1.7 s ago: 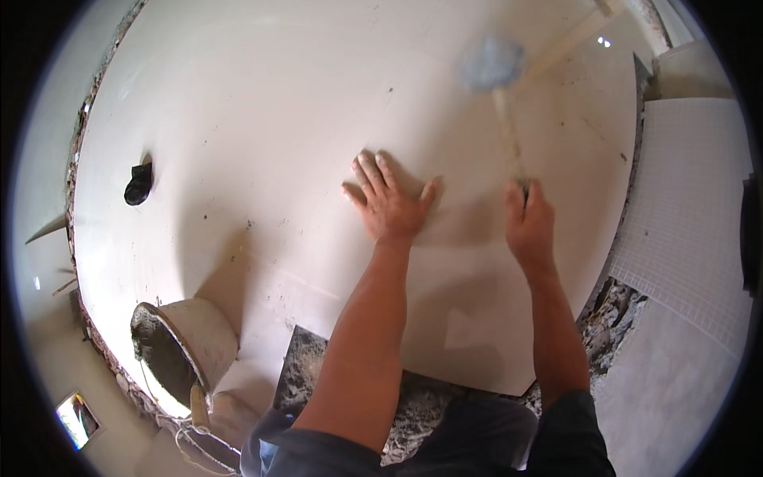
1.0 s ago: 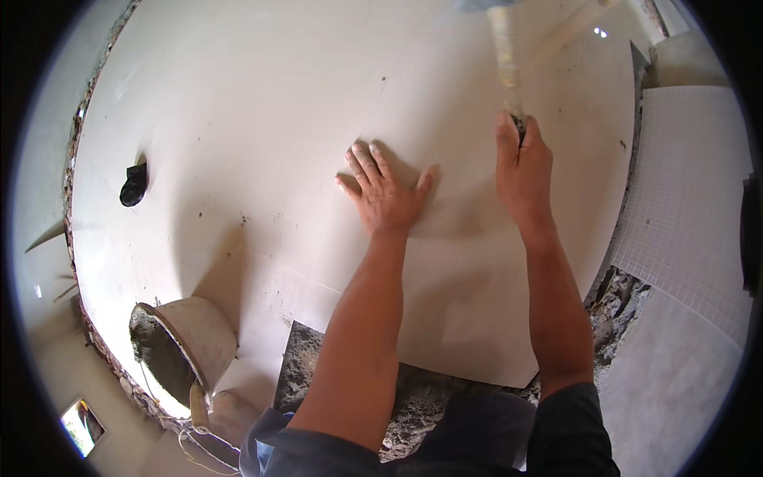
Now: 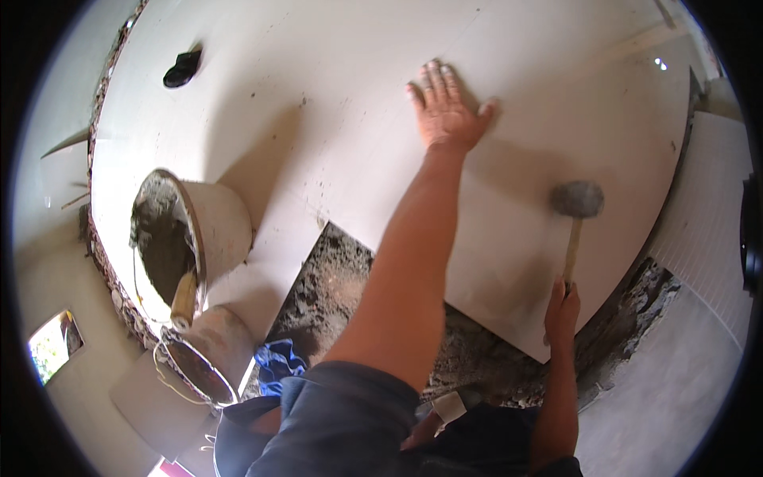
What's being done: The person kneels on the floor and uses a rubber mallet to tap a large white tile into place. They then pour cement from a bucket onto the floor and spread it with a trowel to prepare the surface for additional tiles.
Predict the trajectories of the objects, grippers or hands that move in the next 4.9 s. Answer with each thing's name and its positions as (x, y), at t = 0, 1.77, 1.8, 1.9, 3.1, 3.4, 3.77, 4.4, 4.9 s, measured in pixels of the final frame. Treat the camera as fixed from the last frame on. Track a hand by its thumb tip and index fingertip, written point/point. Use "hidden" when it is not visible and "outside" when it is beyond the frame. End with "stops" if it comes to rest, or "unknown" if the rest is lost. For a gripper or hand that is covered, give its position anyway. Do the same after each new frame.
rubber mallet with wooden handle: (577, 207) (639, 238) (658, 252) (622, 209) (705, 87) (671, 90) (673, 136) (682, 295) (618, 251)
left hand: (491, 103)/(444, 65) (533, 189)/(524, 143) (545, 189)/(538, 143) (545, 181)/(537, 138) (554, 164)/(542, 118) unknown
right hand: (557, 279)/(557, 288) (575, 304)/(569, 302) (586, 300)/(579, 295) (593, 260)/(595, 262) (631, 133)/(623, 145) (622, 128)/(616, 143) (632, 178)/(624, 192) (617, 275)/(610, 272) (577, 304)/(573, 310)

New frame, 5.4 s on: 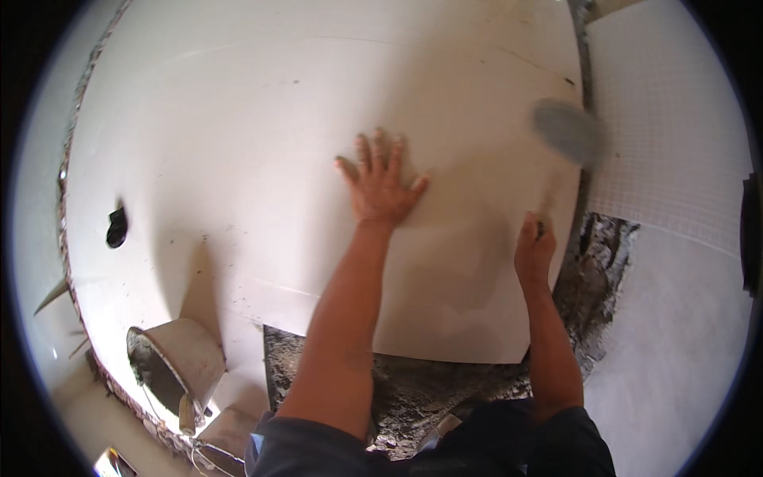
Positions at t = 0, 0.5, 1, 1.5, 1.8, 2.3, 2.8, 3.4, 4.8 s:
rubber mallet with wooden handle: (565, 141) (516, 64) (520, 145) (543, 81) (513, 34) (390, 47) (464, 147) (499, 214) (306, 133)
left hand: (426, 178)/(398, 136) (429, 173)/(396, 132) (349, 156)/(307, 138) (352, 153)/(303, 139) unknown
right hand: (531, 210)/(530, 218) (517, 184)/(517, 197) (499, 255)/(507, 255) (469, 186)/(492, 183) (445, 169)/(466, 174) (420, 153)/(438, 165) (472, 218)/(484, 227) (500, 292)/(505, 299) (373, 244)/(394, 246)

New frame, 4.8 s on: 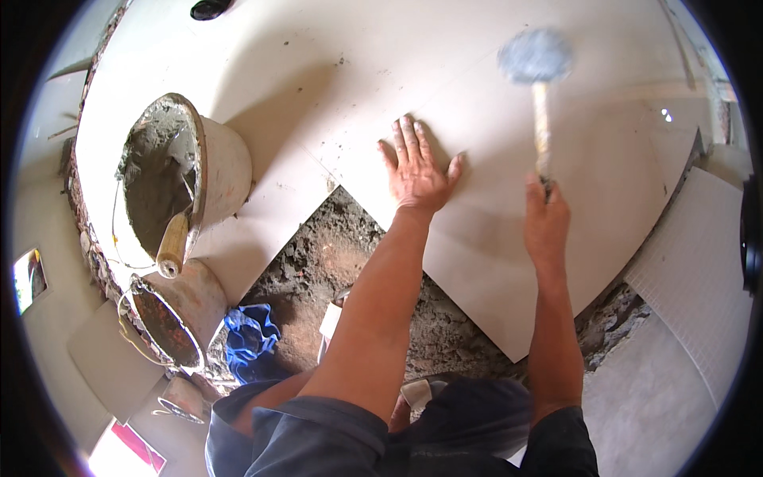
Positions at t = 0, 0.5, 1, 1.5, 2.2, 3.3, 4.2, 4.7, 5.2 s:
rubber mallet with wooden handle: (536, 68) (613, 200) (598, 259) (642, 240) (626, 125) (627, 293) (641, 203) (656, 123) (667, 101)
left hand: (459, 156)/(412, 122) (462, 155)/(414, 120) (468, 199)/(430, 137) (467, 247)/(445, 178) (471, 242)/(451, 175) (470, 240)/(468, 172) (530, 214)/(551, 160) (534, 213)/(554, 157) (534, 211)/(557, 155)
right hand: (523, 185)/(525, 199) (539, 238)/(541, 245) (541, 340)/(539, 331) (543, 299)/(540, 294) (559, 245)/(553, 245) (561, 339)/(556, 333) (600, 242)/(590, 250) (611, 185)/(605, 196) (618, 150)/(609, 162)

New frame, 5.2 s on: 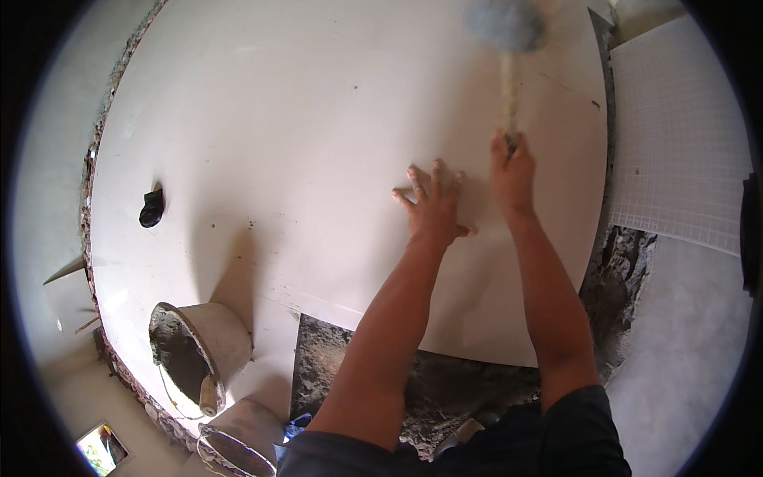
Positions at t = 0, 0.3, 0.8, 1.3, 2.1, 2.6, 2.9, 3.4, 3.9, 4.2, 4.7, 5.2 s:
rubber mallet with wooden handle: (507, 36) (488, 49) (468, 59) (548, 336) (480, 247) (623, 325) (615, 313) (509, 354) (502, 316) (542, 253) (545, 246) (511, 304)
left hand: (468, 238)/(459, 175) (468, 237)/(459, 173) (467, 237)/(458, 173) (407, 223)/(365, 185) (371, 280)/(325, 258) (372, 280)/(320, 258) (366, 276)/(317, 256) stops
right hand: (493, 134)/(500, 147) (482, 143)/(487, 159) (485, 140)/(497, 158) (523, 395)/(520, 404) (473, 355)/(480, 354) (506, 350)/(500, 355) (511, 378)/(506, 376) (480, 386)/(485, 386) (479, 374)/(483, 375) (503, 353)/(508, 344) (513, 319)/(514, 315) (465, 376)/(469, 375)

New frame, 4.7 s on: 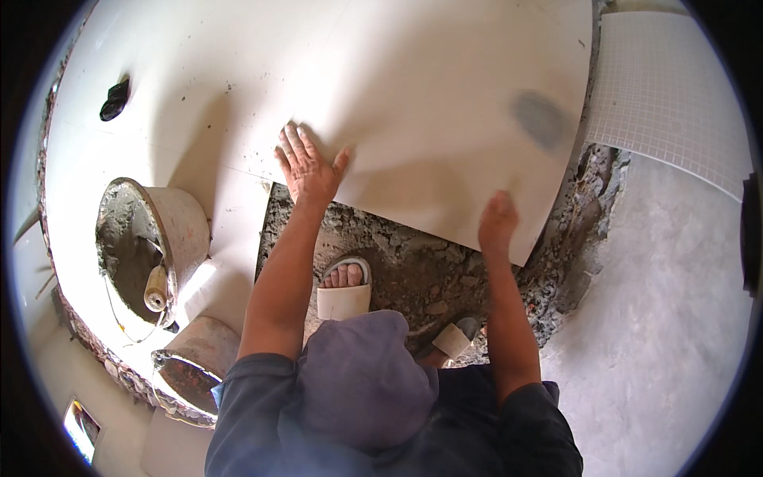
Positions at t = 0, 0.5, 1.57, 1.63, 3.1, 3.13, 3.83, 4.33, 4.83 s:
rubber mallet with wooden handle: (536, 125) (502, 179) (484, 158) (495, 146) (462, 171) (465, 172) (483, 191) (473, 176) (479, 176)
right hand: (506, 192)/(503, 196) (455, 257)/(457, 260) (466, 248)/(468, 250) (465, 234)/(466, 235) (453, 235)/(461, 238) (457, 240)/(464, 241) (468, 247)/(473, 249) (463, 221)/(467, 229) (466, 220)/(471, 230)

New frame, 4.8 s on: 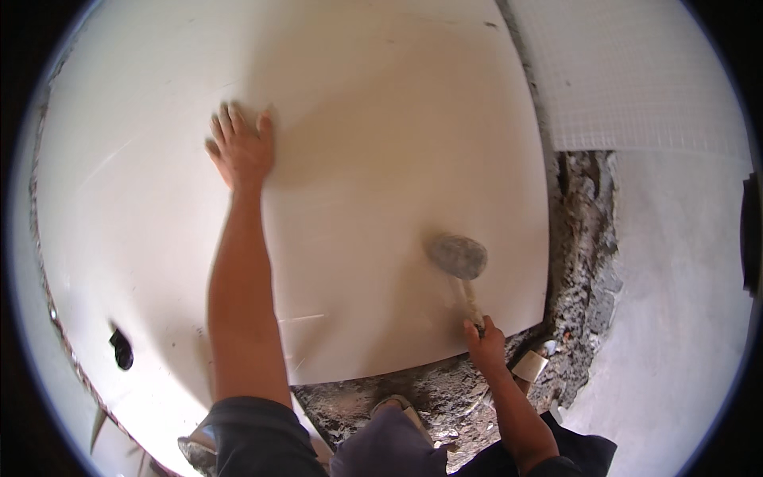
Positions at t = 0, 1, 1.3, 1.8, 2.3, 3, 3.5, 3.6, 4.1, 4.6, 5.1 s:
rubber mallet with wooden handle: (459, 264) (584, 124) (640, 171) (449, 92) (479, 233) (467, 242) (634, 303) (410, 203) (601, 249) (578, 280) (495, 207)
left hand: (266, 115)/(230, 105) (260, 134)/(219, 130) (260, 135)/(220, 129) unknown
right hand: (465, 322)/(475, 322) (538, 186)/(537, 197) (532, 214)/(525, 223) (438, 205)/(453, 215) (456, 284)/(462, 288) (468, 287)/(472, 304) (464, 295)/(464, 302) (446, 281)/(458, 292) (447, 269)/(449, 269) (505, 319)/(505, 327) (498, 283)/(498, 287)

